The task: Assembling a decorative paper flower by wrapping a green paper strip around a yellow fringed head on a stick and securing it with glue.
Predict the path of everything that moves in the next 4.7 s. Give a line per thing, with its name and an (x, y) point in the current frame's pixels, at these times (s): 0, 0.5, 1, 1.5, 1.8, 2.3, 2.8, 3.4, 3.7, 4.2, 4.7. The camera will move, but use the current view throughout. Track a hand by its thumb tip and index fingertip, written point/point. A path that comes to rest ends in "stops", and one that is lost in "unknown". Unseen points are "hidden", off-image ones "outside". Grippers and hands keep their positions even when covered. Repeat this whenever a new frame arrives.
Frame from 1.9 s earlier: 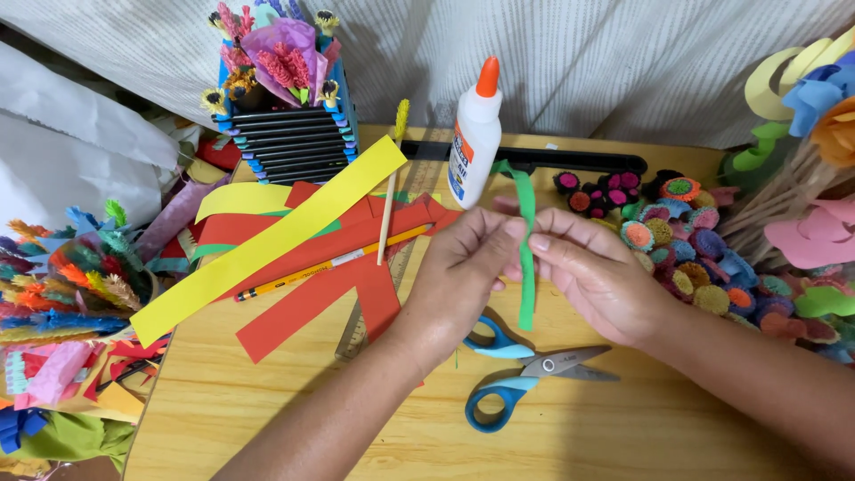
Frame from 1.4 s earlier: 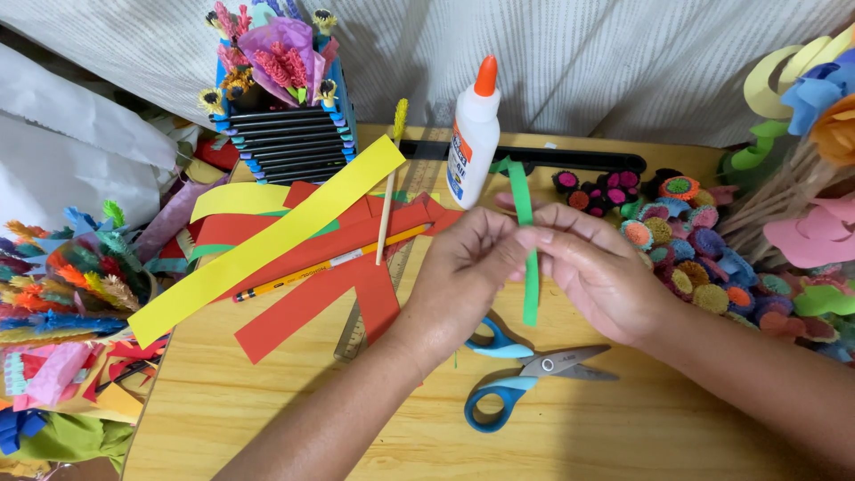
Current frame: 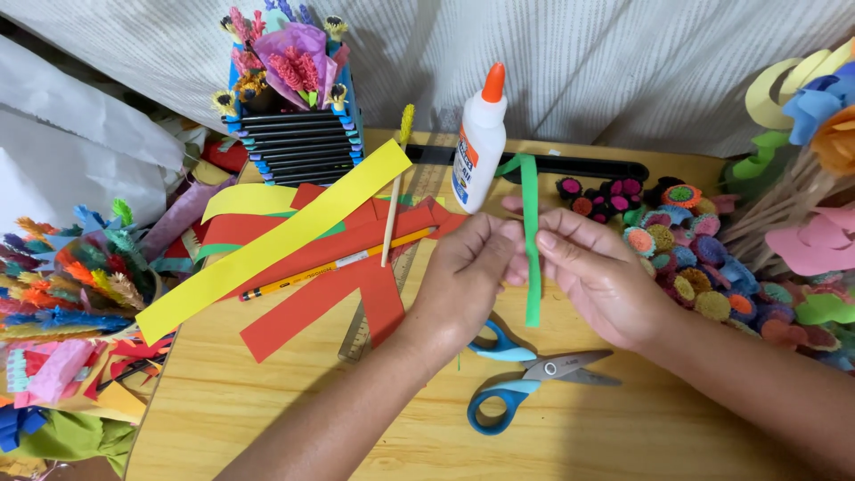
narrow green paper strip: (530, 211) (530, 206) (528, 208) (523, 212) (524, 212) (523, 218) (521, 218) (532, 205) (535, 202) (526, 190) (521, 188)
left hand: (512, 231)/(528, 251) (513, 231)/(528, 254) (511, 255)/(521, 258) (519, 262)/(523, 266) (518, 264)/(527, 267) (517, 265)/(527, 271) (517, 262)/(528, 263) (542, 237)/(533, 254) (536, 239)/(530, 253) (528, 240)/(524, 251) (523, 237)/(516, 244)
right hand: (535, 233)/(522, 241) (531, 239)/(526, 246) (533, 246)/(535, 251) (536, 255)/(528, 258) (532, 255)/(537, 262) (537, 258)/(540, 267) (537, 255)/(541, 265) (543, 243)/(532, 252) (541, 239)/(526, 242) (539, 238)/(525, 241) (527, 240)/(516, 246)

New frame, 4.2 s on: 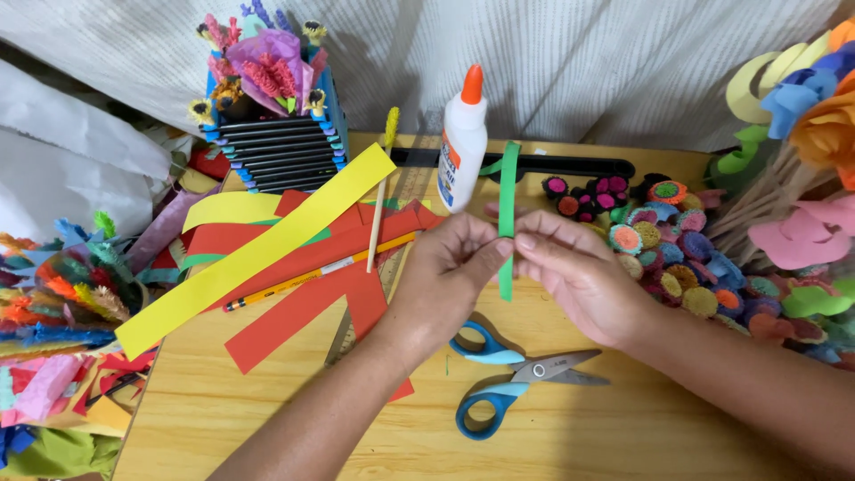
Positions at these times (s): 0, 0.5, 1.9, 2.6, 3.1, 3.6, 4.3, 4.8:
narrow green paper strip: (508, 191) (503, 189) (511, 188) (505, 186) (514, 182) (505, 178) (516, 174) (517, 173)
left hand: (511, 241)/(507, 252) (506, 238)/(500, 246) (509, 245)/(510, 255) (492, 234)/(509, 256) (510, 245)/(513, 258) (488, 228)/(507, 255) (520, 244)/(520, 258) (496, 230)/(510, 257)

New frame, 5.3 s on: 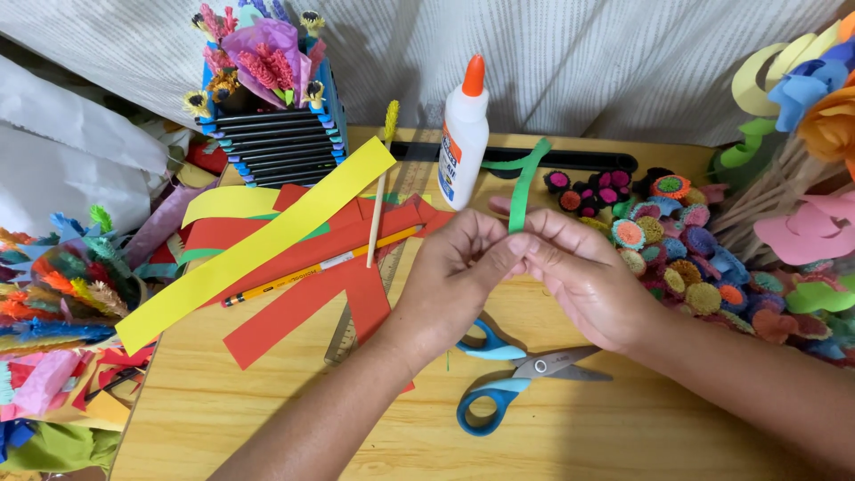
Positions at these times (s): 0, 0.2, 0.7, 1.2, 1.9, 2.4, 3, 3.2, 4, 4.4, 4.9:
narrow green paper strip: (528, 168) (529, 168) (577, 203) (477, 321) (459, 326) stops
wooden stick with yellow fringed head: (381, 183) (381, 183) (381, 183) (381, 183) (384, 160) (387, 130) (600, 152) (598, 160) (584, 178) (576, 195) (547, 209)
white glue bottle with orange cap: (462, 139) (462, 139) (462, 139) (462, 139) (462, 139) (462, 139) (462, 139) (462, 139) (436, 130) (420, 22) outside
left hand: (527, 239)/(521, 251) (521, 233)/(521, 246) (531, 283)/(538, 300) (503, 241)/(510, 247) (394, 206)/(376, 207) (394, 191)/(384, 192) (506, 218)/(500, 202) (489, 201)/(522, 158) (444, 140)/(458, 113) (398, 52)/outside (422, 50)/outside
right hand: (521, 238)/(506, 245) (521, 234)/(505, 239) (582, 177)/(543, 178) (495, 360)/(492, 382) (527, 229)/(538, 218) (532, 228)/(529, 207) (572, 204)/(555, 186) (571, 218)/(554, 197) (591, 200)/(546, 182) (587, 211)/(543, 184) (556, 235)/(535, 192)

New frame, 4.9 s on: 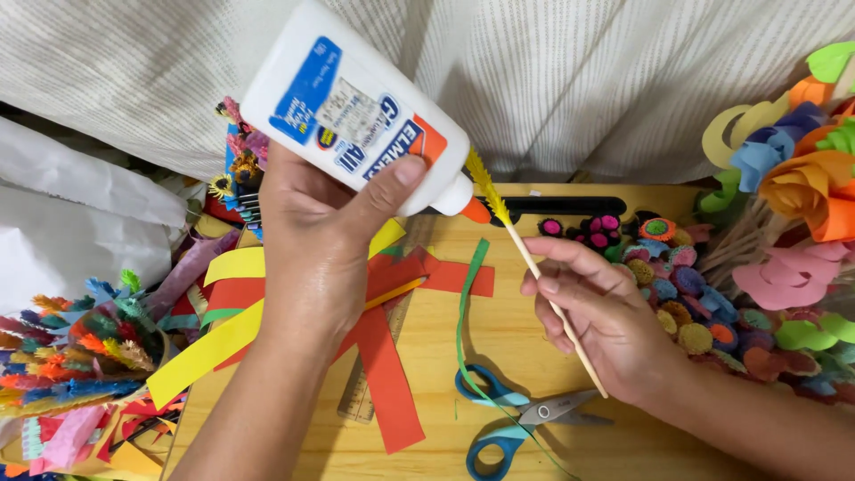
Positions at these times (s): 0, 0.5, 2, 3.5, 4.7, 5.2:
wooden stick with yellow fringed head: (534, 270) (528, 272) (541, 295) (537, 293) (536, 295) (530, 290)
white glue bottle with orange cap: (363, 118) (336, 112) (417, 154) (418, 155) (424, 160) (410, 152)
left hand: (416, 166)/(363, 123) (396, 154)/(354, 116) (462, 195)/(441, 167) (465, 197)/(444, 177) (473, 202)/(451, 178) (465, 193)/(441, 172)
right hand: (546, 287)/(526, 247) (534, 297)/(520, 253) (547, 293)/(518, 254) (535, 308)/(518, 258) (541, 294)/(518, 262) (537, 296)/(516, 266)

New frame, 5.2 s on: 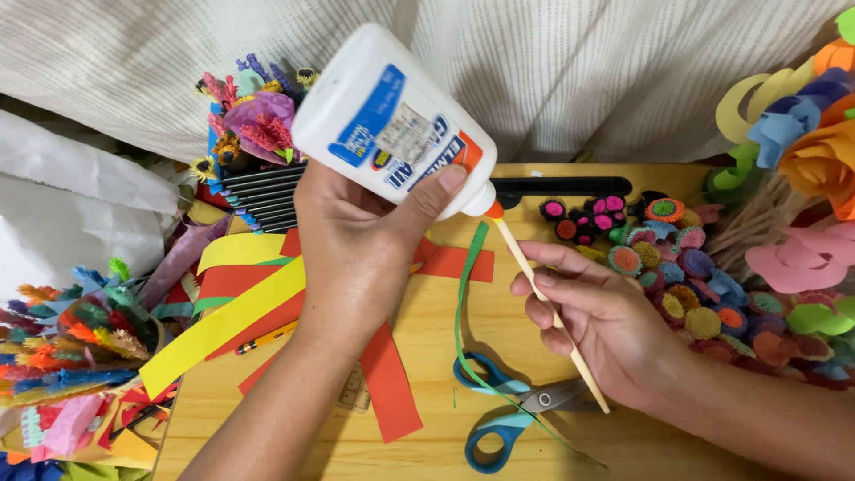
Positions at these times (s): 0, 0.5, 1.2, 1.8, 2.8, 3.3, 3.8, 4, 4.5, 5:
narrow green paper strip: (462, 359) (462, 359) (462, 359) (462, 359) (458, 357) (393, 408) (381, 405) (381, 414) (381, 425) (384, 431)
wooden stick with yellow fringed head: (532, 277) (544, 257) (544, 260) (542, 260) (543, 263) (528, 282) (518, 287) (514, 289) (511, 292) (507, 299)
white glue bottle with orange cap: (397, 124) (413, 177) (436, 158) (360, 155) (358, 170) stops
left hand: (461, 172)/(434, 149) (432, 171)/(440, 165) (404, 168)/(451, 170) (367, 187)/(394, 175) (460, 270)/(450, 260) (439, 292)/(424, 285) (411, 296)/(407, 287) (426, 301)/(424, 298) (431, 313)/(437, 301) (437, 313)/(435, 317)
right hand: (539, 282)/(517, 251) (543, 261)/(542, 231) (545, 266)/(536, 234) (553, 258)/(534, 232) (552, 264)/(537, 224) (536, 283)/(516, 245) (521, 305)/(512, 270) (518, 314)/(509, 271) (518, 318)/(505, 272) (522, 315)/(504, 279)

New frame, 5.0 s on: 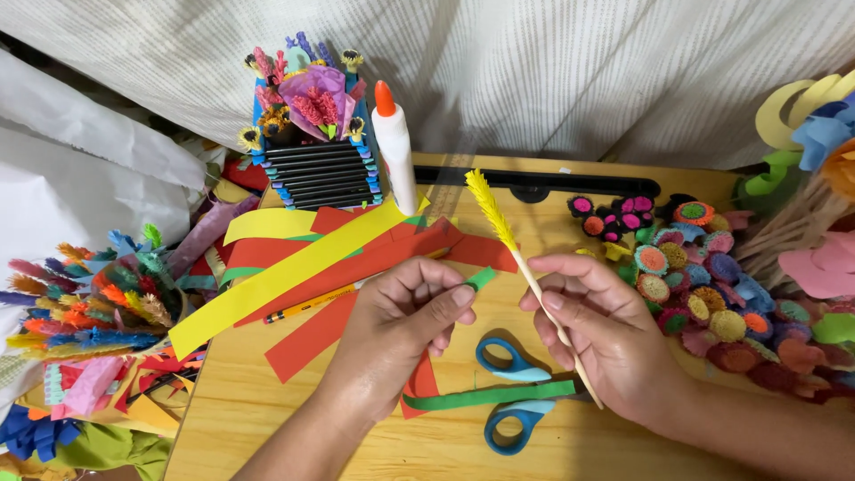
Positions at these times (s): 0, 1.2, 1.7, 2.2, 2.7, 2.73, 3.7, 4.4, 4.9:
narrow green paper strip: (412, 401) (430, 405) (432, 405) (433, 406) (437, 405) (437, 405) (475, 406) (487, 399) (488, 403)
wooden stick with yellow fringed head: (534, 286) (527, 304) (526, 305) (528, 306) (528, 308) (528, 308) (557, 301) (551, 311) (554, 323)
left hand: (469, 291)/(466, 295) (483, 298)/(481, 306) (485, 299)/(481, 304) (486, 298)/(483, 305) (489, 301)/(484, 309) (490, 301)/(484, 308) (527, 288)/(515, 299) (521, 300)/(488, 259) (519, 304)/(487, 265)
right hand: (548, 302)/(532, 267) (543, 321)/(517, 283) (542, 322)/(515, 285) (543, 324)/(514, 285) (541, 325)/(513, 286) (542, 325)/(514, 286) (570, 325)/(549, 271) (565, 331)/(542, 276) (568, 341)/(543, 285)

